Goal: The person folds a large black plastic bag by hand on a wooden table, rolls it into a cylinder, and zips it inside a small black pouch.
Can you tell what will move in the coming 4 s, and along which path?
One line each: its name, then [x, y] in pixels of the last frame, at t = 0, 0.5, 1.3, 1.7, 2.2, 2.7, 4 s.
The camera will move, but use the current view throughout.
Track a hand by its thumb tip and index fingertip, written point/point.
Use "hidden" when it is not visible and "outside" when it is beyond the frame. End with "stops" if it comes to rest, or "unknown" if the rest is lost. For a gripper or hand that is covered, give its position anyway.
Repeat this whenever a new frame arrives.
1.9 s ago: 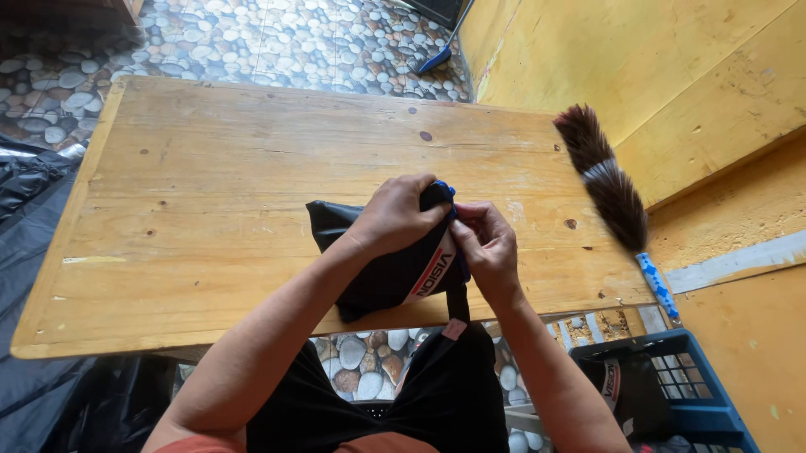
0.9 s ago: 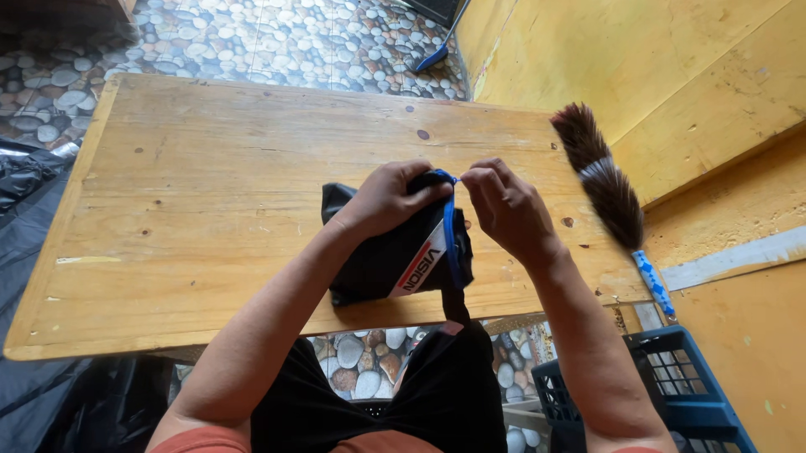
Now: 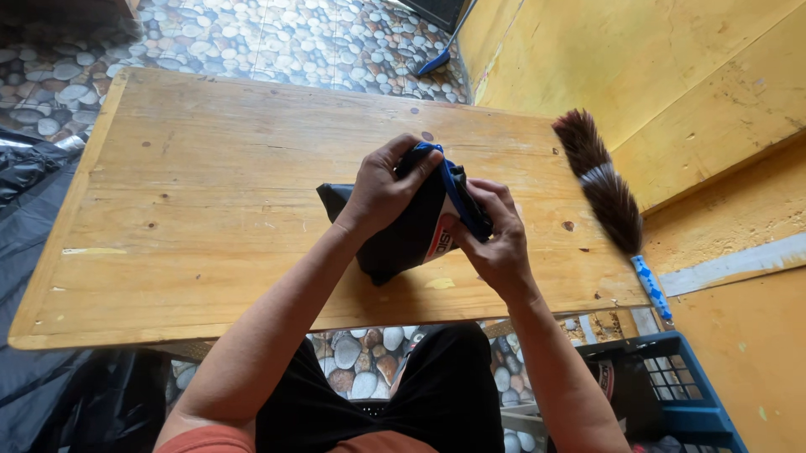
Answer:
small black pouch with blue zipper: [403, 218] [412, 215] [431, 213] [424, 216] [424, 211] [430, 215] [442, 204]
left hand: [442, 151]/[437, 151] [448, 155]/[444, 156] [451, 205]/[450, 189] [424, 215]/[419, 201] [428, 202]/[426, 198] [435, 204]/[437, 205] [439, 153]/[440, 150]
right hand: [444, 221]/[464, 187] [458, 220]/[461, 202] [460, 207]/[458, 188] [440, 220]/[464, 174] [460, 203]/[460, 187] [454, 194]/[455, 179] [470, 184]/[466, 174]

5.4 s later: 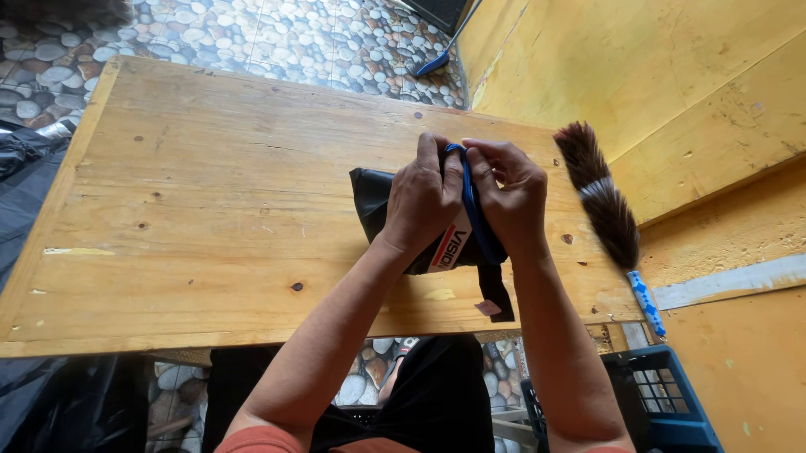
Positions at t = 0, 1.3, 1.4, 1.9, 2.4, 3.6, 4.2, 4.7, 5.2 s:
small black pouch with blue zipper: [426, 210] [407, 214] [403, 212] [389, 216] [383, 217] [369, 217] [355, 215] stops
left hand: [452, 155]/[452, 153] [441, 146]/[441, 146] [446, 152]/[446, 150] [443, 248]/[444, 193] [445, 250]/[444, 194] [433, 255]/[452, 211] [410, 243]/[417, 213] stops
right hand: [470, 149]/[466, 137] [463, 216]/[454, 200] [458, 215]/[450, 205] [450, 219]/[458, 211] [446, 220]/[435, 216] [422, 219]/[427, 220] [415, 220]/[417, 217] [426, 211]/[428, 191] [420, 211]/[416, 194]

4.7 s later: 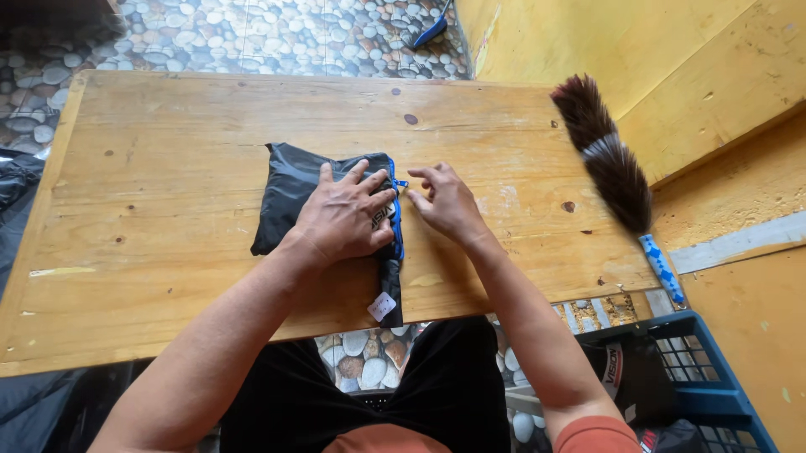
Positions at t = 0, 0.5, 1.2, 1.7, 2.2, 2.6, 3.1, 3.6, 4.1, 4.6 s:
left hand: [386, 228]/[393, 196] [387, 229]/[393, 194] [386, 231]/[388, 174] [390, 230]/[378, 169] [387, 235]/[373, 165] [406, 139]/[380, 148] [396, 148]/[385, 136] [395, 142]/[384, 126] [395, 140]/[384, 132] [391, 143]/[377, 126]
right hand: [408, 194]/[409, 173] [398, 196]/[393, 179] [398, 189]/[398, 182] [406, 175]/[407, 179] [400, 170]/[403, 169] [399, 167]/[403, 168] [397, 170]/[398, 169] [403, 191]/[402, 188] [381, 198]/[380, 190] [395, 190]/[386, 182]

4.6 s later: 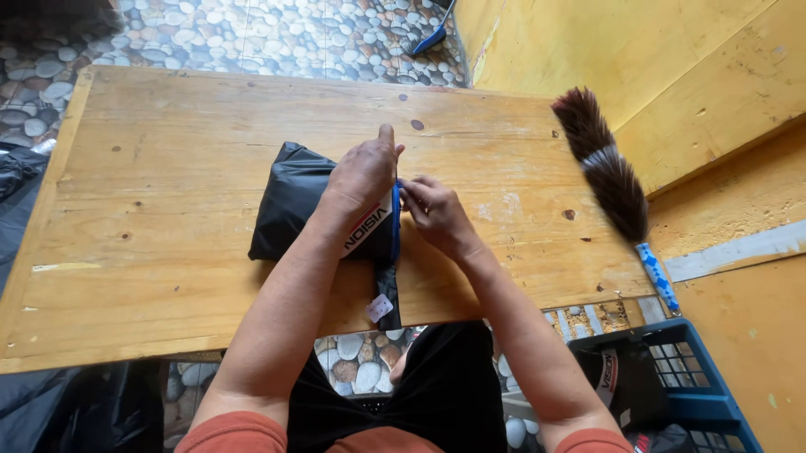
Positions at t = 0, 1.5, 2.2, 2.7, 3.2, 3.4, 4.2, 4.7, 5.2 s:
small black pouch with blue zipper: [327, 206] [372, 208] [355, 214] [352, 215] [357, 216] stops
left hand: [400, 146]/[385, 130] [367, 207]/[367, 160] [362, 214]/[348, 179] [362, 212]/[356, 174] [367, 200]/[362, 184] [364, 197]/[358, 183] stops
right hand: [403, 193]/[394, 184] [391, 188]/[387, 170] [378, 198]/[366, 186] [370, 208]/[370, 198] [379, 197]/[375, 186] [375, 188]/[379, 178] [371, 186]/[371, 176] [342, 174]/[351, 159] [375, 160]/[386, 165]

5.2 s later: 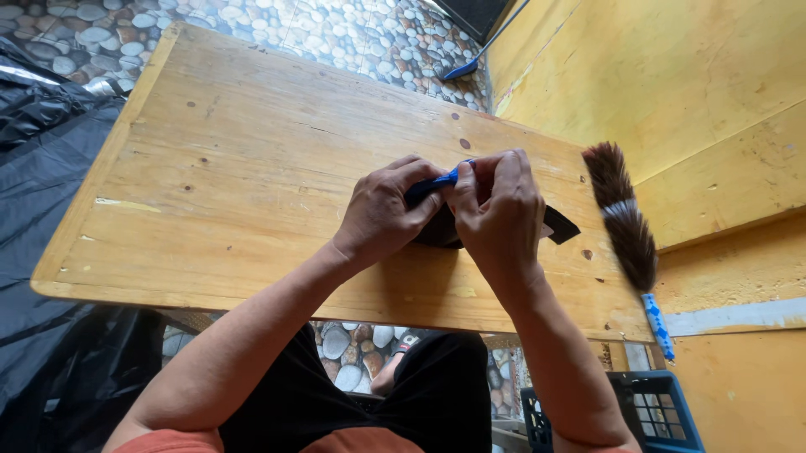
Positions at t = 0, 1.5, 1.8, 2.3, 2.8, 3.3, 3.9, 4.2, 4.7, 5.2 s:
small black pouch with blue zipper: [441, 211] [444, 207] [442, 206] [444, 210] [440, 212] [441, 210] [442, 210] [439, 209] [448, 214] [462, 222]
left hand: [443, 193]/[447, 184] [457, 204]/[453, 173] [453, 202]/[451, 176] [460, 202]/[461, 178] [462, 195]/[460, 186] [465, 185]/[466, 175] [463, 185]/[462, 173] [465, 187]/[465, 173] [479, 201]/[474, 131] [462, 235]/[464, 185]
right hand: [467, 166]/[476, 172] [479, 200]/[485, 190] [478, 197]/[482, 180] [474, 197]/[471, 193] [479, 183]/[485, 178] [472, 171]/[475, 153] [461, 179]/[474, 171] [476, 179]/[473, 161] [489, 218]/[490, 174] [494, 229]/[507, 213]

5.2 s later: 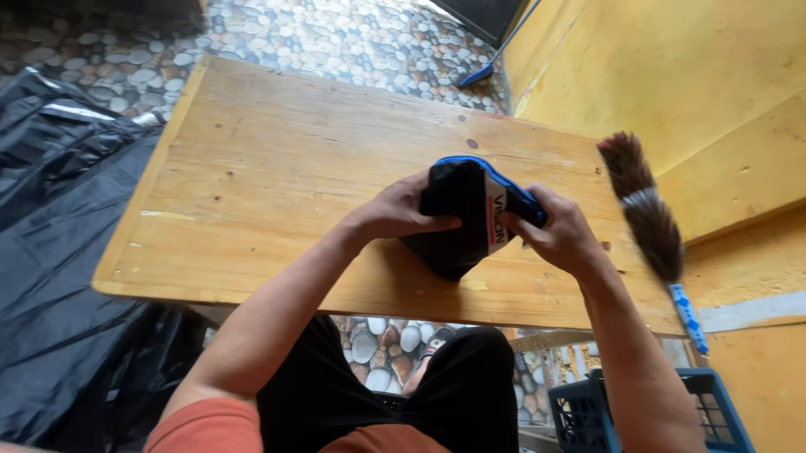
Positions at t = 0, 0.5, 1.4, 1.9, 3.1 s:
small black pouch with blue zipper: [463, 218] [470, 200] [464, 189] [457, 211] [438, 197]
left hand: [462, 229]/[462, 182] [446, 181]/[395, 132] [437, 181]/[430, 185] [459, 195]/[439, 183] [419, 174]/[390, 168]
right hand: [497, 223]/[509, 207] [492, 223]/[501, 226] [502, 193]/[486, 223] [488, 196]/[483, 227] [472, 189]/[485, 193]

